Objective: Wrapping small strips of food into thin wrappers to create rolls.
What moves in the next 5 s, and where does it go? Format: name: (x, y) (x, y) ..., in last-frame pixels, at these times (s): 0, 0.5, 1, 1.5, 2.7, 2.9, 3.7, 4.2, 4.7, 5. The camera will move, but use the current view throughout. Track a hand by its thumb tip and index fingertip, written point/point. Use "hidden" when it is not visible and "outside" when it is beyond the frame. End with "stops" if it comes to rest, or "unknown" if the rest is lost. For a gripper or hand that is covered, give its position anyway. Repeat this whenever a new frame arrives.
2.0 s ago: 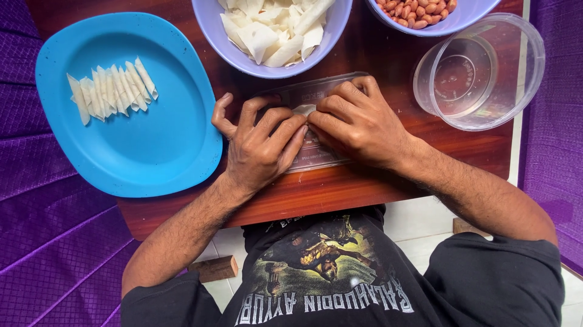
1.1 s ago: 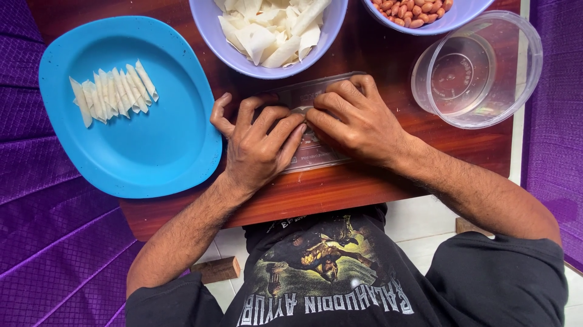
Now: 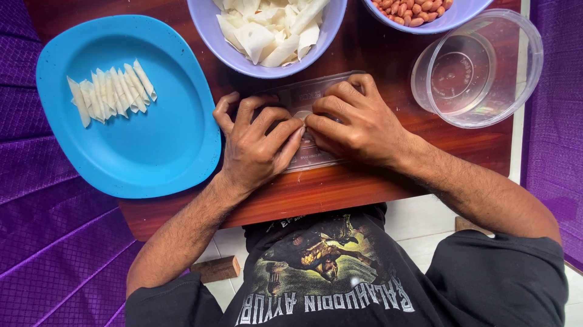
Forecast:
small white wrapper roll: (302, 116) (302, 113) (303, 113) (301, 113) (302, 117) (303, 118) (316, 132) (316, 150) (289, 171) (292, 175)
left hand: (301, 124)/(299, 125) (298, 122)/(297, 122) (299, 120)/(297, 118) (298, 119)/(297, 117) (299, 120)/(297, 120) (300, 120)/(298, 118) (318, 170)/(316, 151) (325, 167)/(321, 146) (294, 173)/(297, 169) (297, 177)/(298, 174)
right hand: (312, 120)/(309, 118) (311, 120)/(310, 118) (312, 118)/(311, 115) (312, 118)/(308, 114) (312, 119)/(312, 117) (312, 118)/(312, 117) (329, 132)/(333, 129) (331, 163)/(334, 145) (399, 124)/(433, 95) (403, 143)/(465, 77)

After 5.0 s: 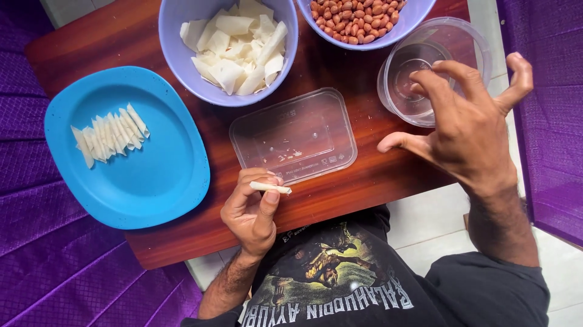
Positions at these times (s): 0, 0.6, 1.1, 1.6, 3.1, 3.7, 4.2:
small white wrapper roll: (271, 188) (266, 180) (277, 157) (278, 156) (258, 163) (262, 160) (265, 154)
left hand: (275, 189)/(277, 187) (271, 182)/(274, 180) (279, 161)/(284, 161) (281, 159)/(285, 162) (267, 160)/(263, 166) (270, 160)/(265, 162) (270, 157)/(270, 154)
right hand: (373, 146)/(420, 78) (393, 121)/(413, 107) (366, 137)/(367, 134) (299, 161)/(289, 158) (303, 128)/(303, 138) (299, 132)/(299, 140) (295, 134)/(294, 136)

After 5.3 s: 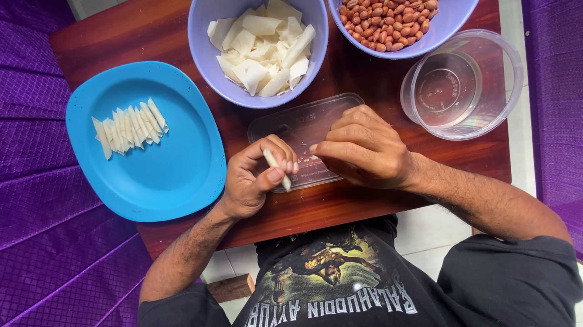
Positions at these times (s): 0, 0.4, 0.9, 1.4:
small white wrapper roll: (277, 170) (292, 164) (295, 160) (296, 160)
left hand: (284, 170)/(285, 170) (294, 168)/(298, 156) (305, 169)/(298, 155) (303, 166)/(297, 154)
right hand: (320, 146)/(318, 152) (317, 142)/(311, 141) (320, 169)/(311, 161) (330, 170)/(316, 156)

